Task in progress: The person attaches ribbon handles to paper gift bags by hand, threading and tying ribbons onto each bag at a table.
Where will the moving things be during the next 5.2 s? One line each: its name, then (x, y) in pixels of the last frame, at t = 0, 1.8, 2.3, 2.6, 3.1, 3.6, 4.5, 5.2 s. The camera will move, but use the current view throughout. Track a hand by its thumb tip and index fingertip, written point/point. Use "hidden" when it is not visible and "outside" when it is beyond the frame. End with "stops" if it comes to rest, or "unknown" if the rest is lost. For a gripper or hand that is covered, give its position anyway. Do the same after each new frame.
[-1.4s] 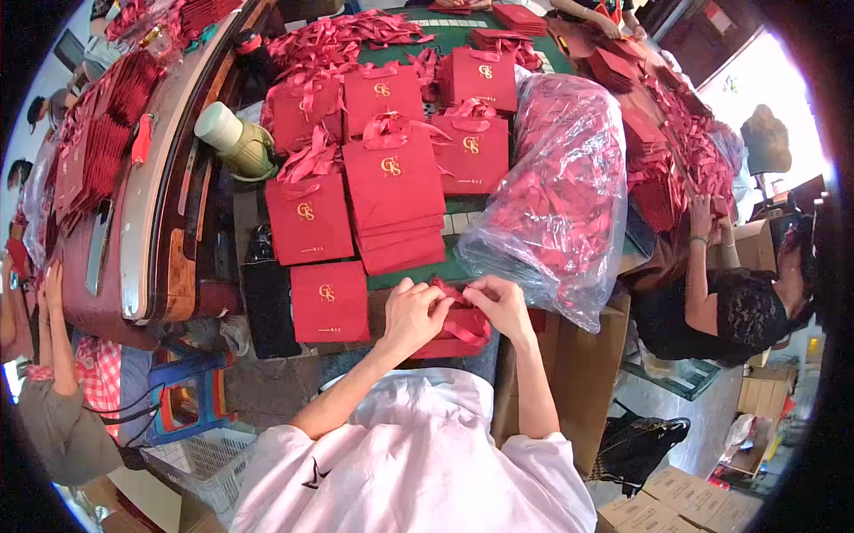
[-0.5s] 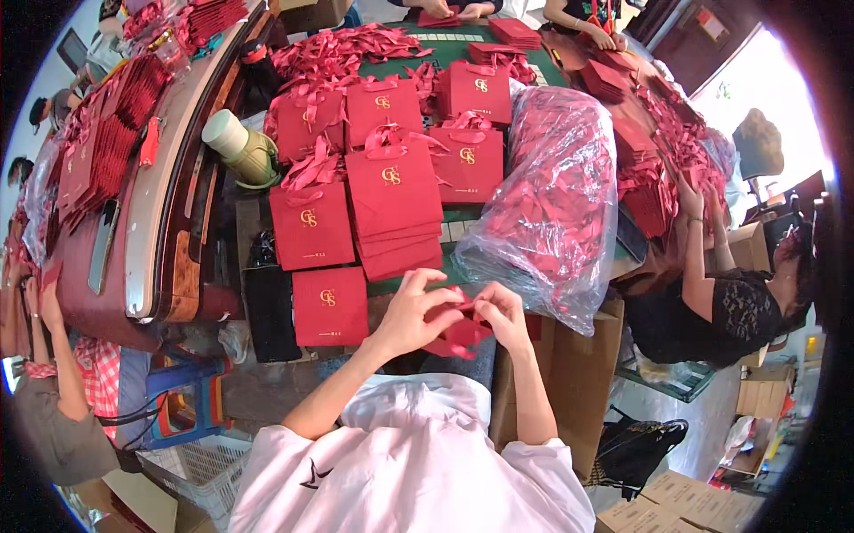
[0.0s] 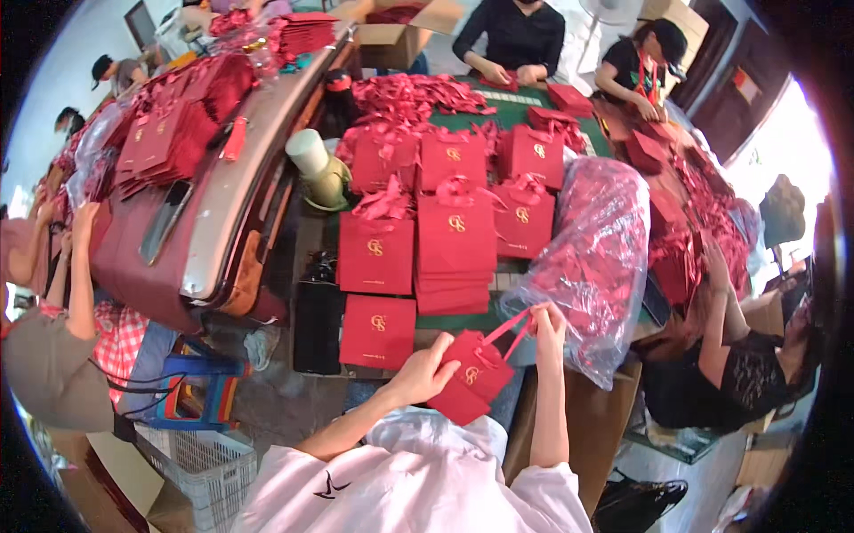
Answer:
red paper gift bag with gold logo: (470, 377) (449, 217) (448, 224) stops
red paper gift bag with gold logo: (378, 332) (378, 332) (378, 332) (378, 332) (378, 332) (379, 330) (399, 344) (455, 363)
left hand: (459, 365)/(451, 340) (442, 248)/(447, 216) (440, 247)/(445, 220) (440, 252)/(444, 223) (397, 340)/(402, 320) (400, 332)/(398, 304) (417, 335)/(414, 327) (457, 346)/(466, 341)
right hand: (536, 304)/(534, 313) (460, 235)/(466, 214) (477, 255)/(478, 238) (481, 321)/(479, 311) (540, 344)/(542, 331) (558, 331)/(558, 320) (471, 381)/(469, 372) (470, 358)/(473, 357)

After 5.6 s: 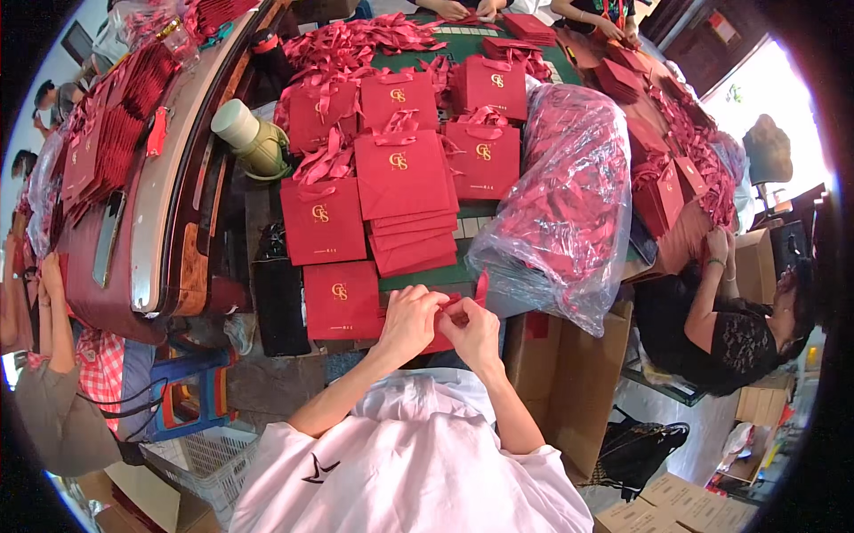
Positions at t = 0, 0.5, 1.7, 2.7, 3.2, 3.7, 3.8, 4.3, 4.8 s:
red paper gift bag with gold logo: (424, 328) (430, 323) (433, 329) (429, 323) (446, 321) (433, 319) (435, 321) (432, 322) (430, 328)
red satin ribbon: (479, 292) (481, 289) (470, 295) (504, 292) (476, 292) (461, 292) (467, 290) (468, 282) (463, 282)
left hand: (435, 308)/(445, 302) (437, 309)/(448, 301) (455, 322)/(458, 319) (433, 295)/(434, 287) (446, 287)/(453, 277) (429, 309)/(433, 306) (431, 310)/(434, 304) (422, 298)/(419, 276) (423, 293)/(423, 284)
right hand: (445, 317)/(451, 313) (444, 312)/(452, 310) (477, 280)/(475, 279) (554, 293)/(554, 287) (483, 313)/(487, 309) (448, 320)/(453, 306) (441, 318)/(446, 304) (446, 293)/(447, 287) (440, 296)/(444, 292)

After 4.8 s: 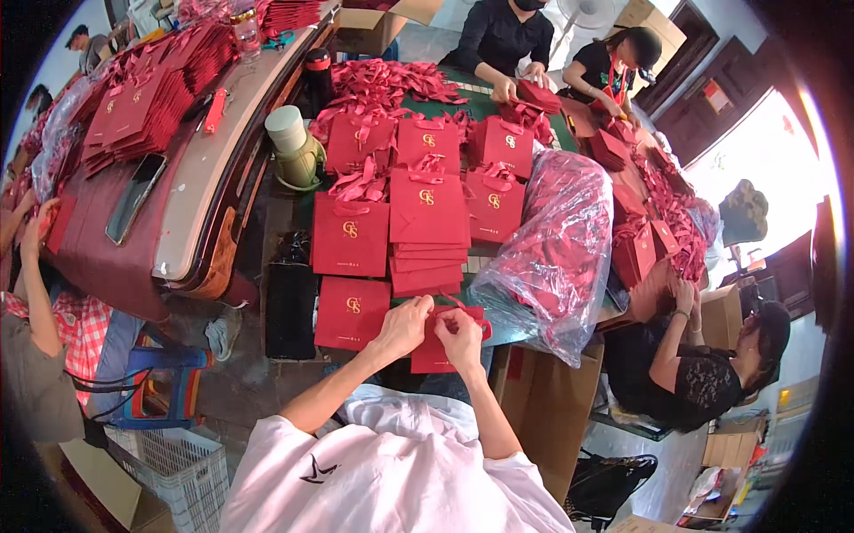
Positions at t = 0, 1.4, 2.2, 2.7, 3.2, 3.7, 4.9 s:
red paper gift bag with gold logo: (442, 340) (452, 335) (445, 352) (451, 356) (433, 352) (424, 359) (440, 354)
red satin ribbon: (462, 310) (472, 323) (448, 349) (461, 358) (448, 339) (435, 352) (460, 334)
left hand: (425, 317)/(426, 309) (440, 315)/(433, 304) (444, 340)/(443, 338) (450, 344)/(448, 343) (432, 330)/(422, 325) (423, 316)/(414, 310) (437, 353)/(436, 320)
right hand: (440, 321)/(443, 318) (470, 347)/(470, 340) (450, 324)/(446, 319) (457, 317)/(453, 318) (451, 298)/(450, 298) (431, 315)/(439, 312) (476, 300)/(470, 301)

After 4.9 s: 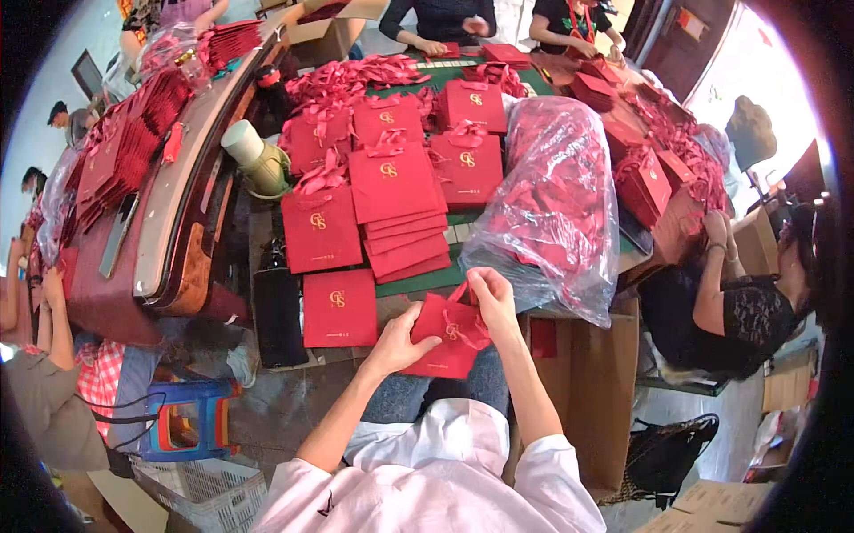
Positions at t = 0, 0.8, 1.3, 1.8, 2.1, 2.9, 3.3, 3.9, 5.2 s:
red paper gift bag with gold logo: (443, 338) (441, 355) (428, 329) (432, 328) (433, 329) (434, 328) (434, 328) (446, 335) (444, 343)
red satin ribbon: (463, 313) (460, 286) (441, 275) (429, 266) (430, 267) (426, 265) (428, 266) (428, 267) (429, 291)
left hand: (439, 337)/(432, 301) (432, 353)/(427, 319) (424, 332)/(419, 301) (444, 354)/(445, 322) (442, 352)/(446, 326) (438, 322)/(444, 315) (450, 336)/(454, 325) (441, 316)/(441, 294) (453, 327)/(450, 317)
right hand: (472, 271)/(466, 274) (478, 251)/(477, 252) (449, 311)/(459, 284) (476, 299)/(475, 289) (529, 270)/(532, 262) (451, 341)/(454, 332) (456, 334)/(460, 325) (465, 311)/(468, 308) (467, 316)/(468, 308)

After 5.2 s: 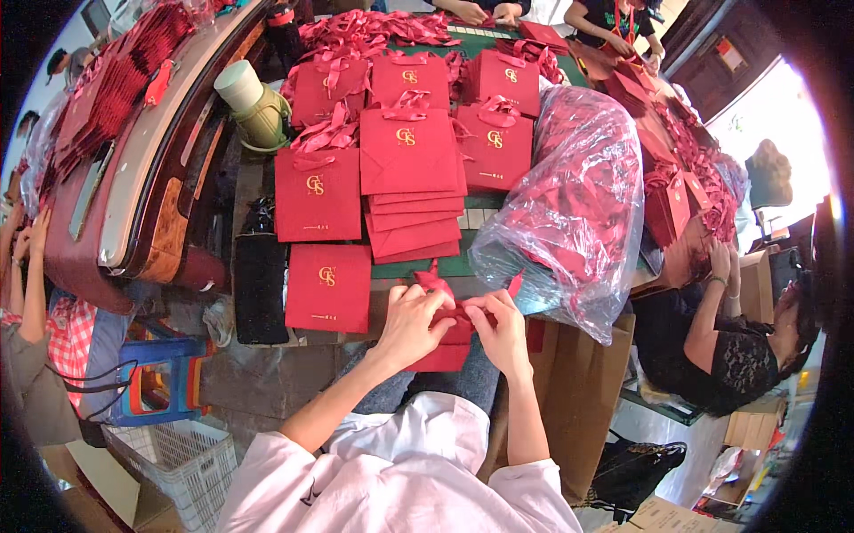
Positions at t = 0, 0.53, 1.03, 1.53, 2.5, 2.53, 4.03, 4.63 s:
red paper gift bag with gold logo: (438, 336) (425, 332) (439, 336) (425, 326) (419, 319) (419, 319) (421, 328) (418, 322)
red satin ribbon: (511, 288) (510, 287) (458, 299) (472, 345) (451, 330) (450, 329) (426, 308) (440, 297)
left hand: (451, 321)/(449, 310) (455, 325)/(455, 321) (454, 323)/(446, 317) (441, 294)/(438, 286) (455, 343)/(467, 336) (456, 344)/(469, 338) (401, 311)/(407, 300) (384, 298)/(382, 294)
right hand: (468, 312)/(470, 303) (460, 312)/(461, 311) (482, 291)/(479, 298) (476, 368)/(479, 366) (456, 374)/(463, 356) (456, 372)/(463, 355) (417, 310)/(424, 309) (394, 303)/(405, 306)

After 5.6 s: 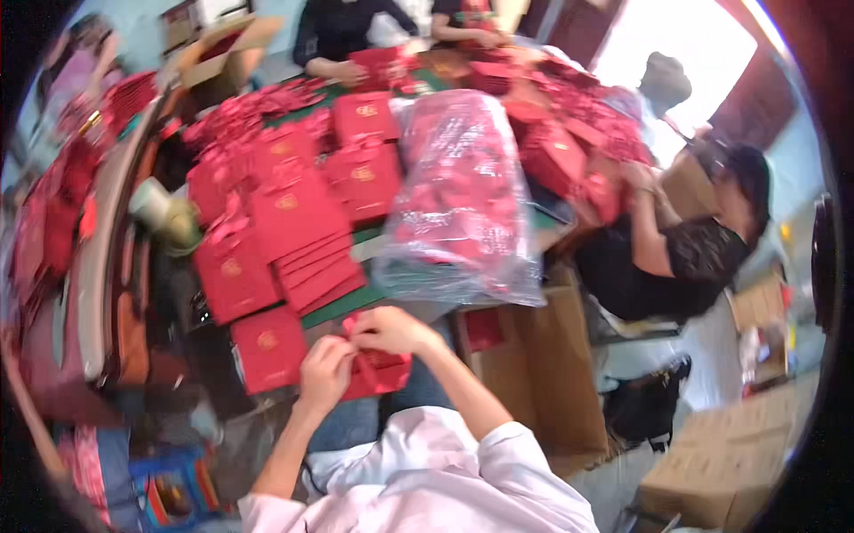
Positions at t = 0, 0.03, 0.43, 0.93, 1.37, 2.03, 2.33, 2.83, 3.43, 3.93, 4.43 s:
red paper gift bag with gold logo: (374, 369) (372, 370) (366, 382) (364, 376) (365, 375) (363, 370) (364, 371) (368, 349) (373, 395) (271, 405) (267, 382)
red satin ribbon: (380, 362) (388, 372) (379, 371) (370, 371) (371, 370) (374, 369) (372, 368) (376, 354) (378, 330) (234, 358) (232, 345)
red satin ribbon: (355, 330) (356, 332) (346, 336) (355, 328) (363, 327) (355, 327) (355, 327) (385, 314) (385, 322) (247, 341) (242, 331)
left hand: (343, 356)/(341, 352) (349, 355)/(346, 351) (350, 358)/(344, 354) (346, 343)/(338, 336) (354, 326)/(347, 326) (358, 325)/(353, 322) (360, 331)/(355, 326) (360, 354)/(341, 326) (362, 403)/(342, 374) (261, 416)/(240, 389) (253, 392)/(233, 374)
right hand: (347, 344)/(350, 343) (352, 344)/(353, 342) (348, 313)/(349, 314) (369, 318)/(379, 316) (372, 316)/(373, 318) (367, 318)/(363, 317) (366, 319)/(366, 316) (395, 298)/(390, 303) (381, 282)/(375, 290) (319, 352)/(322, 342) (306, 356)/(317, 348)

